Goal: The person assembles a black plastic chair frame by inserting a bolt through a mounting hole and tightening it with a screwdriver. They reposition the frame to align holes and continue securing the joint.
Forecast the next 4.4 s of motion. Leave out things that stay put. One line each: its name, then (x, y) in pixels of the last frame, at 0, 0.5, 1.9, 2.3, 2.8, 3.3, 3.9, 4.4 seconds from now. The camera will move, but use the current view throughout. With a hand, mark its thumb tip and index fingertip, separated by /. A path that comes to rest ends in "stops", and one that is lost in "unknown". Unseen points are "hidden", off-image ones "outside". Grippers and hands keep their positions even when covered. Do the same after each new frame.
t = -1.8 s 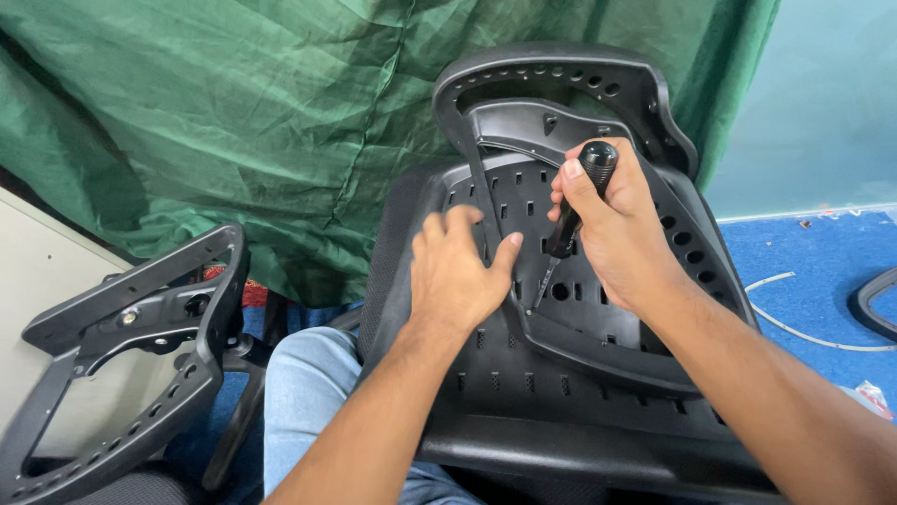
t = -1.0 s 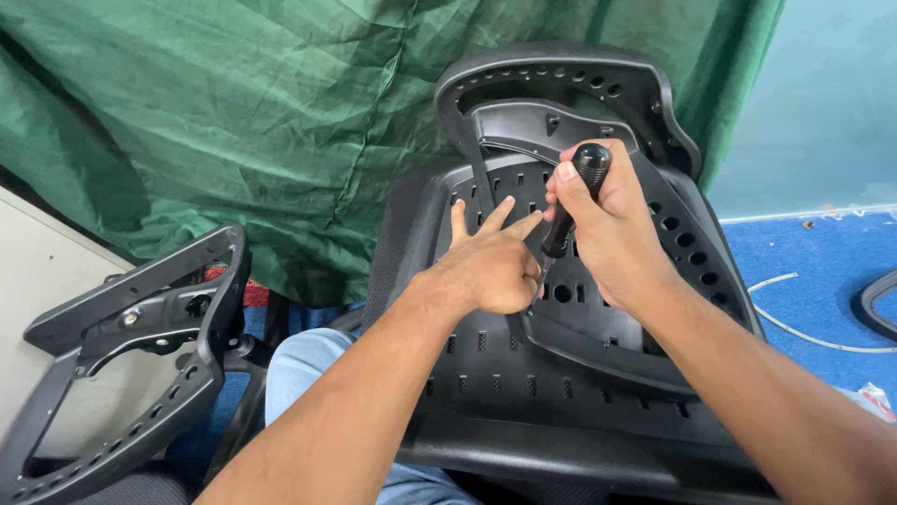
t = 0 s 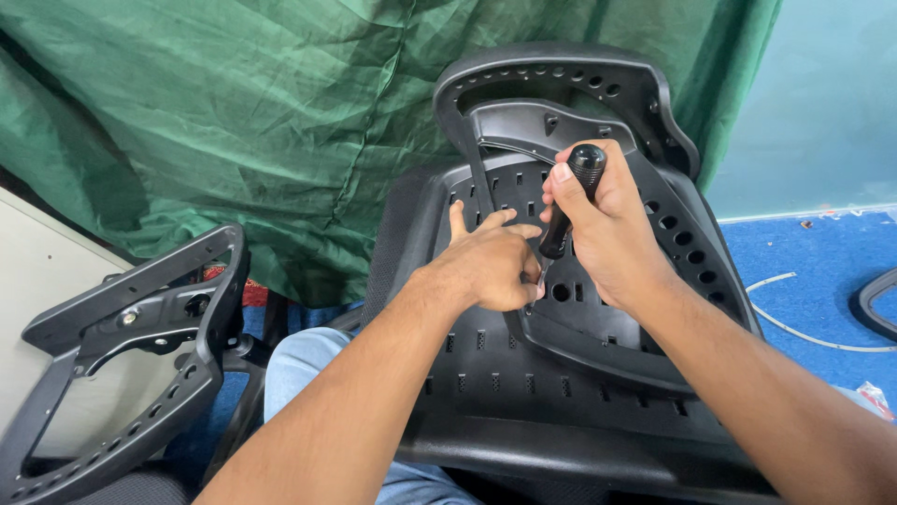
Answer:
black-handled screwdriver: (565, 215) (553, 218) (565, 224) (547, 225) (554, 216) (555, 215) (544, 222) (545, 219)
left hand: (532, 300)/(533, 294) (531, 302)/(521, 289) (515, 244)/(523, 285) (519, 241)/(505, 275) (521, 246)/(520, 274) (521, 251)/(517, 277) (520, 256)/(511, 281) (523, 257)/(512, 287)
right hand: (556, 171)/(559, 161) (534, 202)/(537, 162) (569, 221)/(559, 159) (557, 222)/(533, 159) (561, 208)/(549, 150) (546, 210)/(554, 145) (556, 195)/(554, 156) (535, 192)/(538, 158)

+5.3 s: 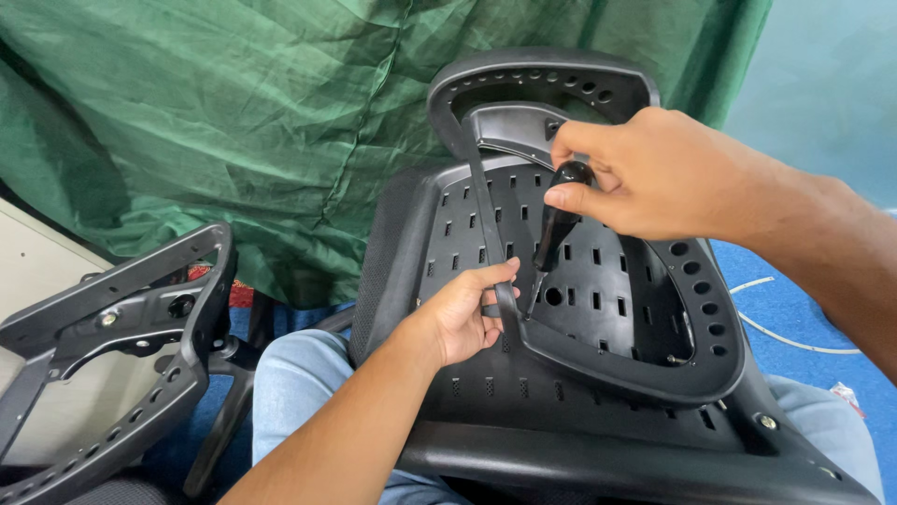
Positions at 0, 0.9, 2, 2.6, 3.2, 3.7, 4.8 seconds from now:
right hand: (551, 207)/(563, 166) (552, 236)/(533, 198) (548, 210)/(536, 178) (541, 214)/(533, 174) (525, 205)/(558, 175) (548, 208)/(542, 189) (524, 232)/(568, 215)

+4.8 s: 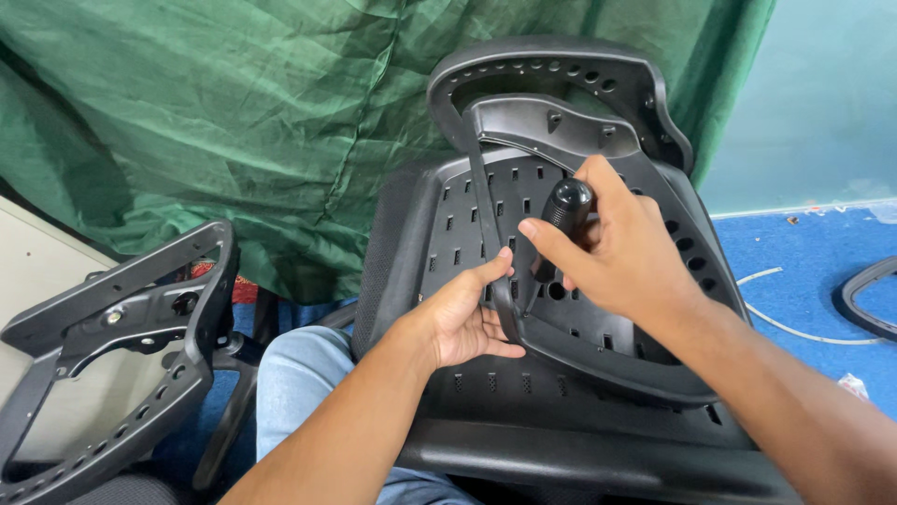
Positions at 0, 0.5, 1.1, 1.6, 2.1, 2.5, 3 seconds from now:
black-handled screwdriver: (555, 233) (556, 223) (547, 233) (548, 226) (538, 227) (567, 227) (546, 232)
right hand: (527, 228)/(572, 210) (547, 215)/(536, 201) (543, 226)/(545, 208) (532, 215)/(528, 194) (537, 219)/(520, 198) (527, 214)/(579, 203) (541, 231)/(525, 206)

